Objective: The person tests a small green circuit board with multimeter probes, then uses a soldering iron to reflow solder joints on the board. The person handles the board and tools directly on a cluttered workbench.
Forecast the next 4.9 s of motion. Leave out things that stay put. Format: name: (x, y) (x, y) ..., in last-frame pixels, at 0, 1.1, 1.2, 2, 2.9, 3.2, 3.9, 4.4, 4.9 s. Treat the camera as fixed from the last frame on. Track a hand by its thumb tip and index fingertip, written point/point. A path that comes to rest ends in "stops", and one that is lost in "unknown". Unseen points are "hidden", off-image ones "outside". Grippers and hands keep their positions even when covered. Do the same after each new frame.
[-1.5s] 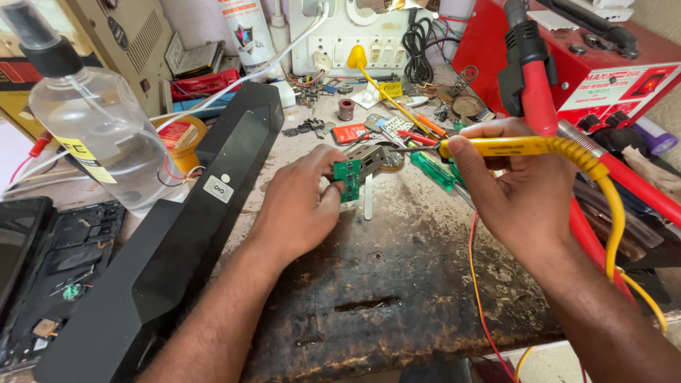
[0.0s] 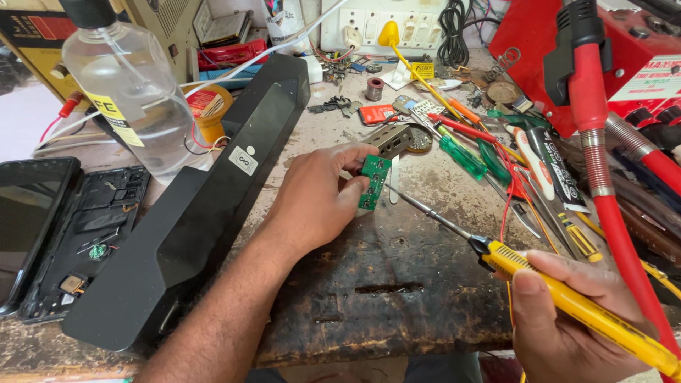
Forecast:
yellow soldering iron: (509, 260) (489, 261) (488, 261) (488, 267) (467, 266) (469, 272) (471, 270) (457, 273) (468, 277)
right hand: (524, 277)/(544, 272) (498, 273)/(524, 257) (494, 276)/(524, 257) (489, 290)/(491, 274) (468, 281)/(487, 266) (471, 288)/(496, 268) (472, 285)/(497, 268) (448, 292)/(477, 269) (464, 295)/(492, 272)

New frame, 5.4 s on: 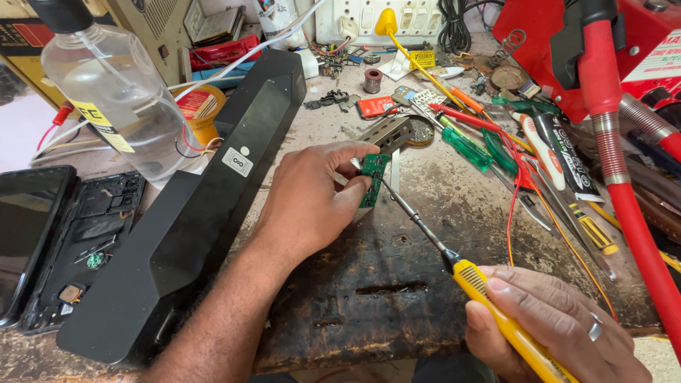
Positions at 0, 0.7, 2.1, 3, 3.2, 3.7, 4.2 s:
yellow soldering iron: (471, 279) (452, 273) (526, 359) (516, 135) (517, 136) (522, 270) (511, 263)
left hand: (364, 183)/(374, 152) (361, 184)/(373, 156) (375, 202)/(355, 156) (352, 214)/(378, 147) stops
right hand: (467, 299)/(498, 274) (447, 282)/(465, 276) (533, 309)/(537, 300) (530, 118)/(533, 123) (539, 122)/(540, 126) (548, 291)/(564, 289) (540, 273)/(553, 274)

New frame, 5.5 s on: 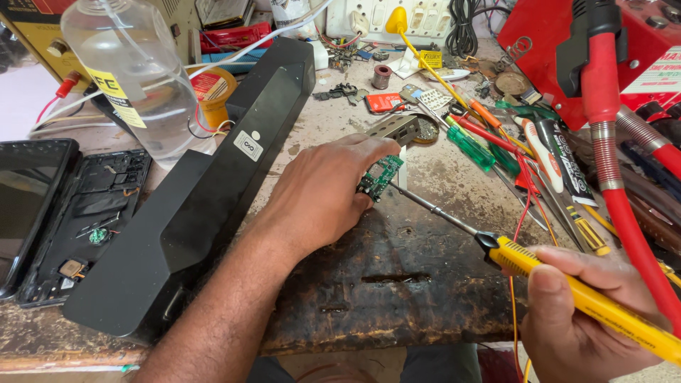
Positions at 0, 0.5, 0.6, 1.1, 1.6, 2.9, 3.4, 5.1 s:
small green circuit board: (381, 177) (381, 176) (381, 176) (382, 175) (381, 175) (379, 174) (379, 174) (395, 146)
yellow soldering iron: (516, 256) (525, 255) (524, 254) (520, 253) (524, 253) (515, 261) (511, 259) (492, 368)
left hand: (367, 205)/(392, 143) (365, 203)/(393, 142) (366, 204)/(392, 144) (366, 204)/(393, 142) (366, 204)/(393, 143) (364, 205)/(391, 145) (365, 204)/(392, 143) (392, 177)/(390, 109)
right hand: (547, 267)/(551, 264) (563, 261)/(561, 262) (566, 262)/(562, 261) (560, 253)/(560, 254) (562, 260)/(560, 259) (543, 278)/(552, 275) (543, 265)/(545, 264) (502, 382)/(495, 359)

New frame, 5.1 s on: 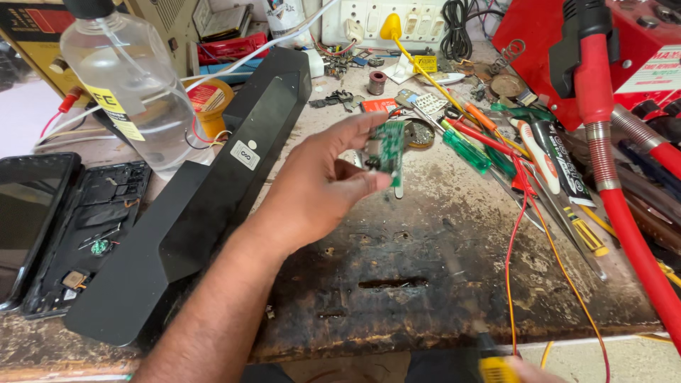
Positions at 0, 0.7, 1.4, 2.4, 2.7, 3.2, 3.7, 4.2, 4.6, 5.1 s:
small green circuit board: (388, 153) (361, 142) (358, 164) (368, 170) stops
yellow soldering iron: (497, 371) (493, 321) (556, 188) (548, 207) (504, 255) (488, 245) (495, 245) (491, 251) stops
left hand: (386, 185)/(383, 116) (329, 108)/(355, 149) (358, 148)/(341, 158) (337, 171)/(357, 155) stops
right hand: outside/(499, 362) (514, 337)/(509, 311) (584, 209)/(591, 192) (578, 214)/(578, 208) (526, 275)/(544, 264) (509, 257)/(524, 251) (515, 256)/(528, 240) (510, 269)/(531, 245) (502, 266)/(522, 253) (503, 272)/(527, 249)

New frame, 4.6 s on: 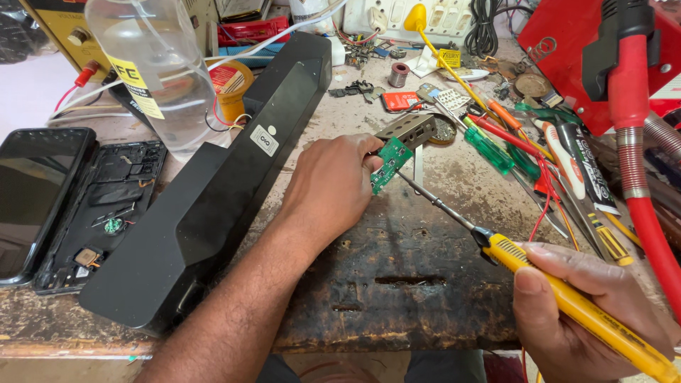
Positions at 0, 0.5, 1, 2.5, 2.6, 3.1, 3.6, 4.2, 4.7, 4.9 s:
left hand: (360, 164)/(382, 147) (358, 163)/(381, 149) (363, 164)/(385, 151) (378, 163)/(388, 148) (376, 164)/(386, 150) (370, 164)/(387, 150) stops
right hand: (526, 273)/(546, 261) (526, 278)/(553, 257) (524, 278)/(550, 257) (535, 268)/(555, 256) (536, 273)/(557, 255) (533, 272)/(557, 252) (534, 271)/(555, 255) (536, 274)/(555, 253) (531, 270)/(553, 251) (535, 275)/(559, 255)

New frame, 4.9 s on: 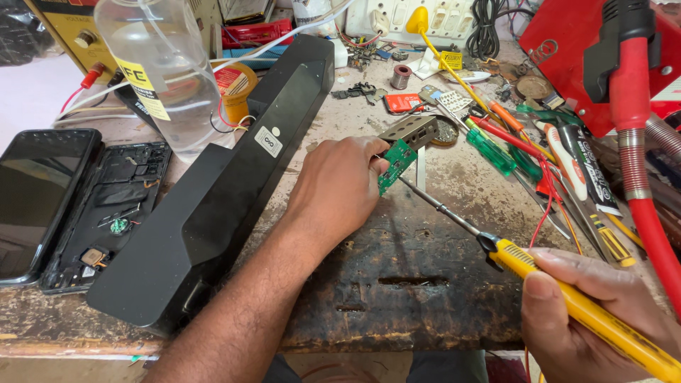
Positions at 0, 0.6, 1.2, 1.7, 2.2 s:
yellow soldering iron: (516, 260) (510, 257) (509, 255) (555, 228) (557, 136)
left hand: (370, 165)/(387, 151) (365, 166)/(386, 150) (363, 166)/(384, 152) (358, 166)/(380, 153) (356, 163)/(378, 145)
right hand: (538, 275)/(561, 255) (525, 271)/(546, 261) (527, 271)/(549, 257) (580, 231)/(595, 222) (576, 112)/(579, 124)

